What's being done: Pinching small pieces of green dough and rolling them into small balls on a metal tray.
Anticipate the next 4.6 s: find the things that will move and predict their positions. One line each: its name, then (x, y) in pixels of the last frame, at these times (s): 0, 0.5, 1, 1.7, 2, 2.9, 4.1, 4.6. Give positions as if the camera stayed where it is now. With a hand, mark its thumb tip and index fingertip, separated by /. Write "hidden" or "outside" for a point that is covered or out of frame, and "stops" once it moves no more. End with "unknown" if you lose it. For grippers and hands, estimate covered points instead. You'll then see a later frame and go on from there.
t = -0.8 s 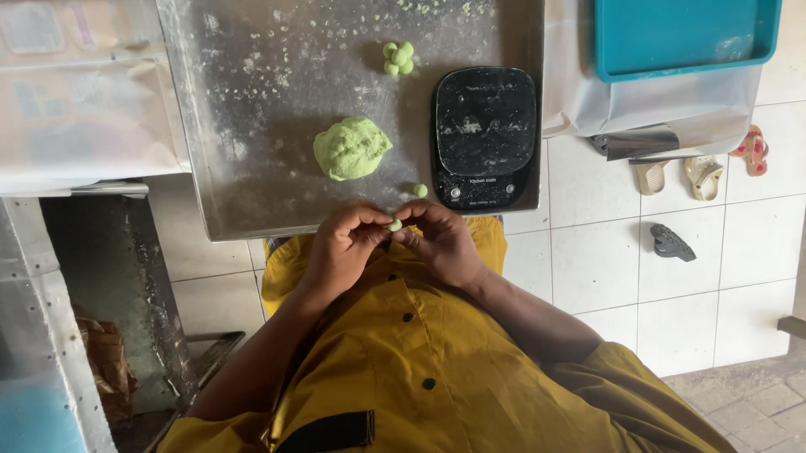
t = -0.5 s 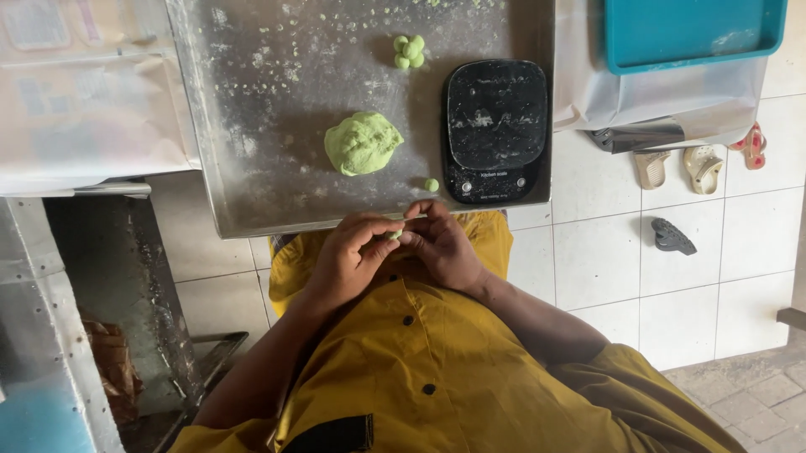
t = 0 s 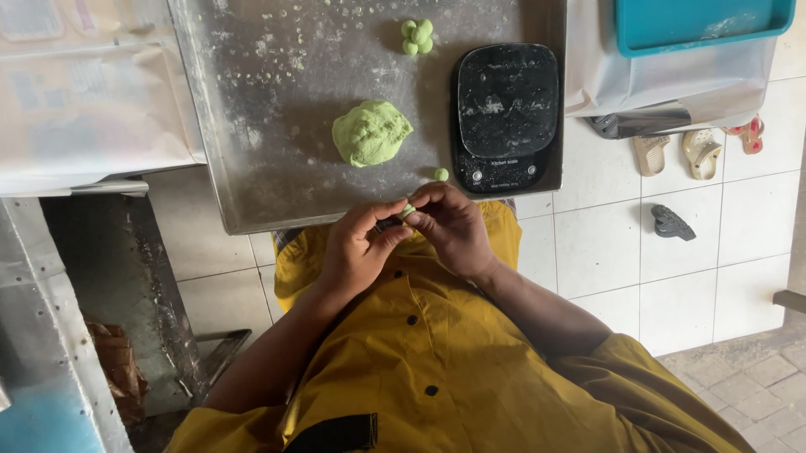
left hand: (409, 225)/(404, 202) (407, 213)/(409, 201) (406, 217)/(399, 206) (405, 211)/(404, 212) (400, 210)/(404, 205) (408, 219)/(407, 201) (404, 213)/(402, 206) (406, 211)/(404, 204)

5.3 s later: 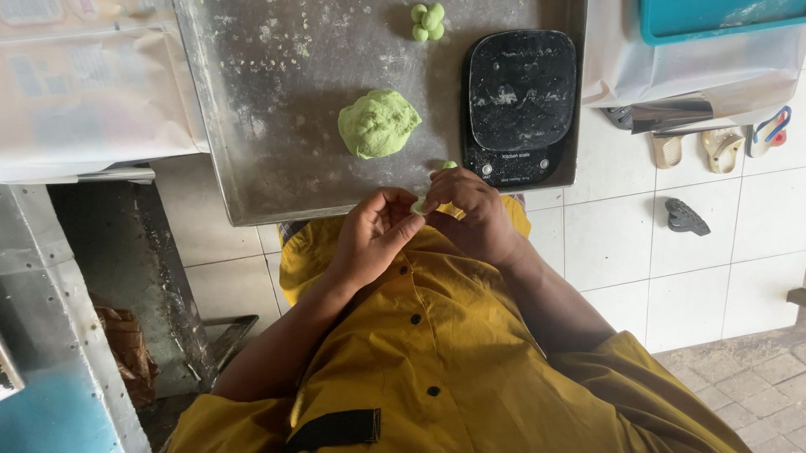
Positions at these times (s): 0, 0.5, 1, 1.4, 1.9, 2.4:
left hand: (424, 214)/(418, 201) (409, 211)/(416, 212) (415, 213)/(412, 188) (417, 213)/(399, 208) (408, 203)/(403, 203) (403, 210)/(413, 186)
right hand: (416, 219)/(424, 209) (421, 214)/(417, 206) (421, 212)/(433, 177) (413, 219)/(416, 194) (410, 201)/(423, 176) (418, 200)/(419, 193)

